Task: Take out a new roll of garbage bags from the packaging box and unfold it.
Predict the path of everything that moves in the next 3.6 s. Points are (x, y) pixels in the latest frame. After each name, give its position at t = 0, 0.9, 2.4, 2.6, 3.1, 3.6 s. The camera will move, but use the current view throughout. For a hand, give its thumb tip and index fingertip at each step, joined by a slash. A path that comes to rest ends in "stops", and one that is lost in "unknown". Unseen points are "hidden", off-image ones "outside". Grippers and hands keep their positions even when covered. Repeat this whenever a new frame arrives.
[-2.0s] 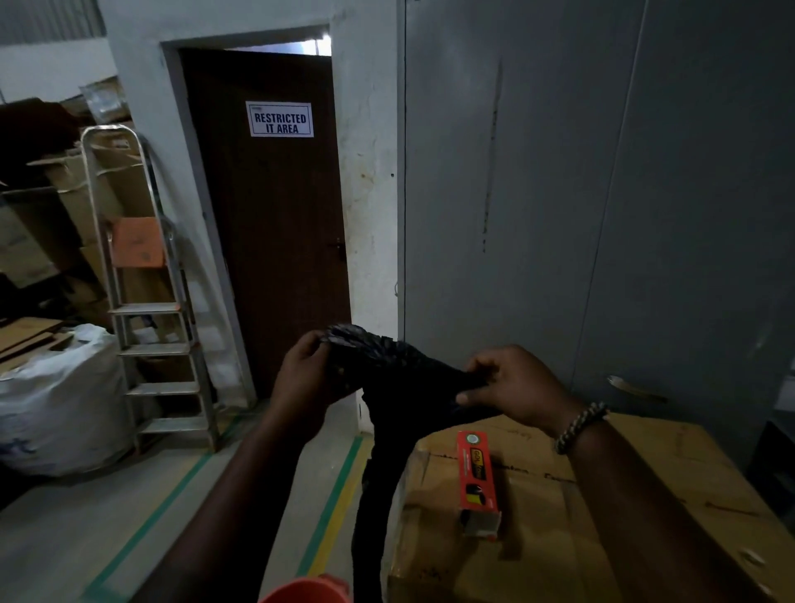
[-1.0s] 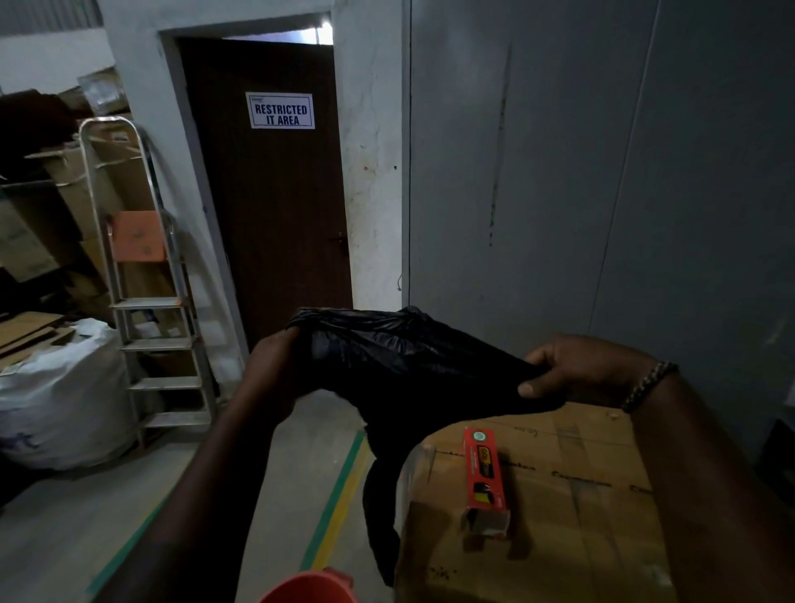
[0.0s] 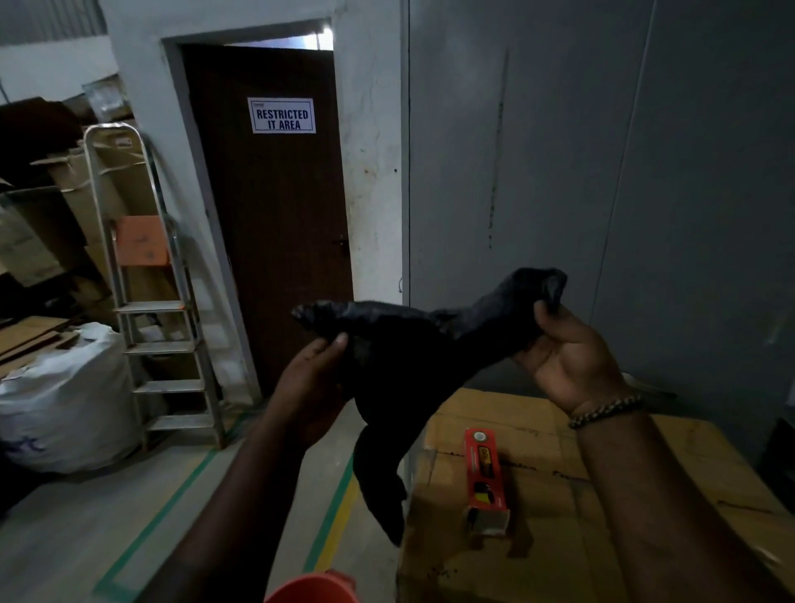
black garbage bag: (410, 361) (422, 337) (428, 386) (431, 390) (421, 378) (372, 388)
left hand: (353, 345)/(364, 328) (320, 337)/(324, 317) (323, 355)/(327, 342) (301, 339)/(314, 342) (253, 334)/(283, 340) (275, 341)/(285, 320)
right hand: (525, 312)/(510, 295) (571, 302)/(550, 292) (536, 327)/(529, 326) (553, 310)/(540, 304) (554, 320)/(548, 325) (492, 355)/(488, 344)

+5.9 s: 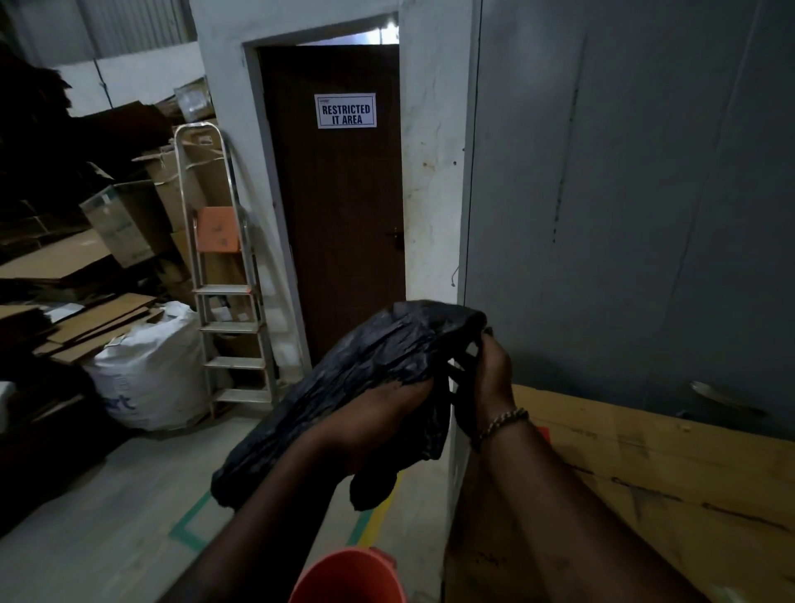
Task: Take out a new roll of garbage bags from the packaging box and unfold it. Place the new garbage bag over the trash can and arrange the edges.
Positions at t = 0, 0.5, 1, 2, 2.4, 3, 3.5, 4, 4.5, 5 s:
black garbage bag: (360, 379) (325, 397) (319, 415) (399, 357) (374, 371) (342, 394) (344, 378) (324, 405) (314, 466) (304, 500)
left hand: (441, 373)/(447, 376) (440, 373)/(460, 402) (404, 352)/(428, 369) (264, 317)/(288, 337) (272, 320)/(284, 314) (224, 354)/(239, 343) (222, 363)/(262, 374) (253, 408)/(276, 421) (246, 436)/(267, 465) (249, 483)/(266, 517)

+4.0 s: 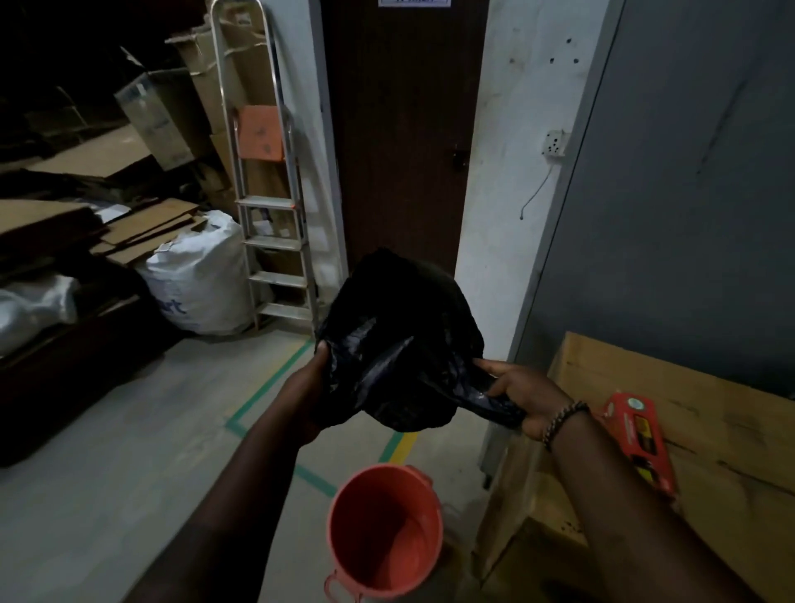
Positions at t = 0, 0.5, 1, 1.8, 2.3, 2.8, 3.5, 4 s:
black garbage bag: (400, 348) (382, 406) (366, 433) (376, 476) (382, 509) (386, 534) (382, 522) (381, 537)
left hand: (327, 345)/(346, 358) (314, 370)/(331, 397) (313, 411)/(327, 442) (333, 461)/(338, 487) (365, 518)/(353, 514) (384, 555)/(387, 553) (332, 513)/(326, 499) (328, 515)/(331, 525)
right hand: (488, 401)/(470, 369) (453, 442)/(444, 422) (413, 488)/(424, 461) (414, 519)/(421, 497) (404, 554)/(407, 525) (406, 561)/(415, 525) (428, 558)/(439, 525) (423, 566)/(428, 542)

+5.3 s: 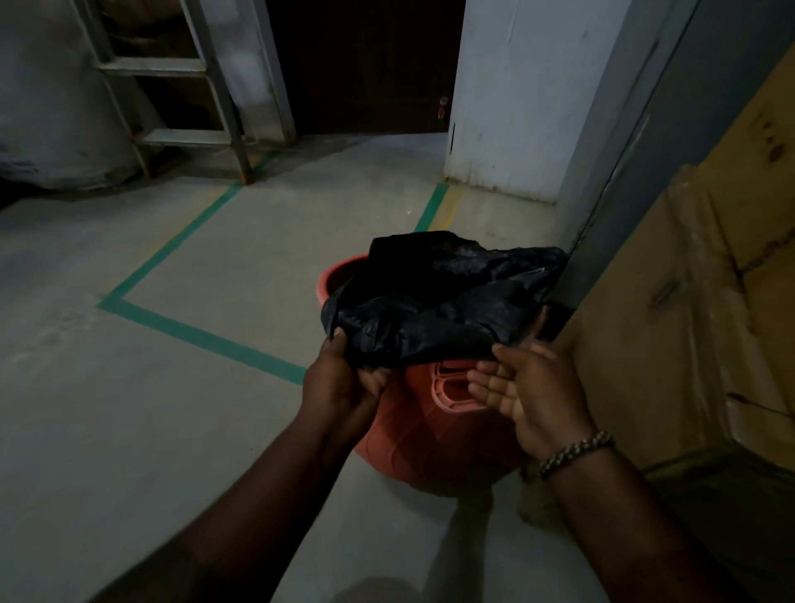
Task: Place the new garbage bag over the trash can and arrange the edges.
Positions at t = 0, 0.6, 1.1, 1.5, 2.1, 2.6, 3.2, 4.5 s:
black garbage bag: (441, 301) (449, 300) (452, 296) (459, 296) (450, 302) (443, 302) (447, 303) (420, 326)
red plastic bucket with handles: (429, 410) (445, 403) (432, 395) (434, 392) (422, 390) (414, 401) (411, 408) (399, 423)
left hand: (345, 331)/(359, 317) (377, 354)/(398, 351) (384, 344)/(413, 341) (398, 351)/(424, 344) (387, 374)/(391, 361) (381, 340)/(360, 363) (353, 358)/(354, 351) (320, 350)/(329, 334)
right hand: (496, 349)/(501, 349) (534, 341)/(544, 340) (503, 336)/(495, 337) (484, 348)/(479, 337) (485, 346)/(508, 336) (491, 341)/(518, 332) (505, 350)/(528, 335) (535, 343)/(531, 326)

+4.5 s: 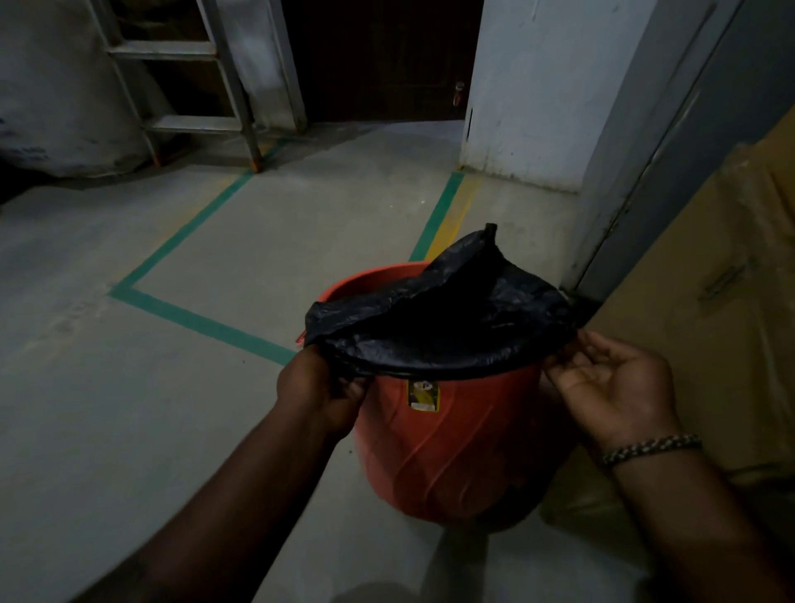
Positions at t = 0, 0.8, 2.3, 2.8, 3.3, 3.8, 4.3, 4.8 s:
black garbage bag: (447, 317) (471, 300) (464, 318) (458, 332) (413, 322) (430, 307) (439, 326) (434, 331)
red plastic bucket with handles: (453, 429) (461, 416) (482, 447) (470, 467) (431, 450) (442, 437) (442, 453) (441, 455)
left hand: (339, 342)/(349, 325) (385, 352)/(387, 341) (340, 362)/(344, 358) (333, 366)/(343, 359) (314, 356)/(328, 338) (360, 342)/(367, 332) (344, 356)/(350, 336) (317, 347)/(328, 353)
right hand: (575, 337)/(568, 319) (528, 331)/(523, 320) (592, 338)/(577, 324) (592, 340)/(575, 325) (567, 342)/(554, 340) (534, 329)/(525, 343) (520, 355)/(521, 352) (525, 356)/(523, 356)

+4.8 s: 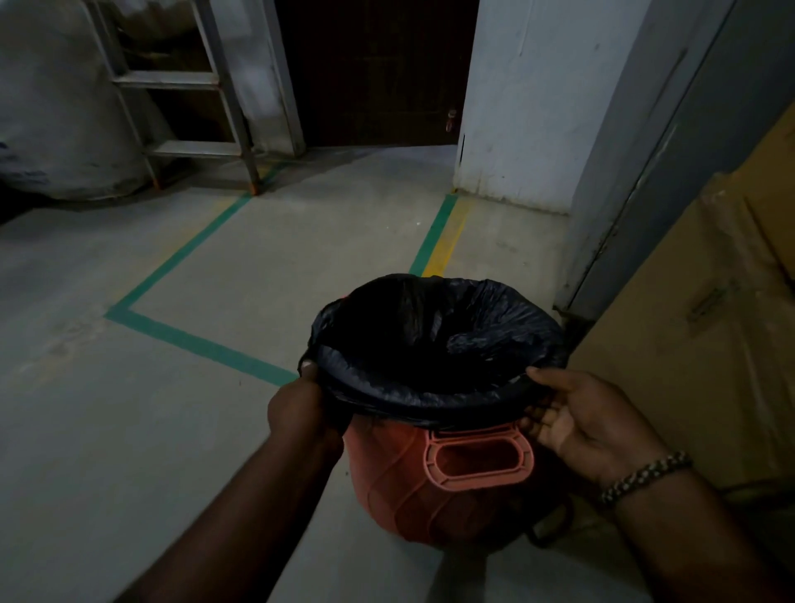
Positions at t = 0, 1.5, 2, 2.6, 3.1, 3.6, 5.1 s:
black garbage bag: (432, 352) (439, 363) (439, 350) (430, 320) (453, 323) (456, 324) (445, 334)
red plastic bucket with handles: (441, 476) (454, 487) (460, 475) (459, 427) (467, 428) (471, 435) (465, 448)
left hand: (316, 368)/(327, 374) (323, 375)/(325, 373) (326, 370)/(338, 361) (341, 357)/(363, 344) (358, 357)/(380, 347) (362, 370)/(368, 359) (362, 362)/(364, 359)
right hand: (521, 376)/(519, 375) (560, 365)/(555, 359) (579, 356)/(594, 332) (531, 359)/(511, 362) (550, 335)/(518, 327) (567, 331)/(530, 330) (585, 356)/(571, 356)

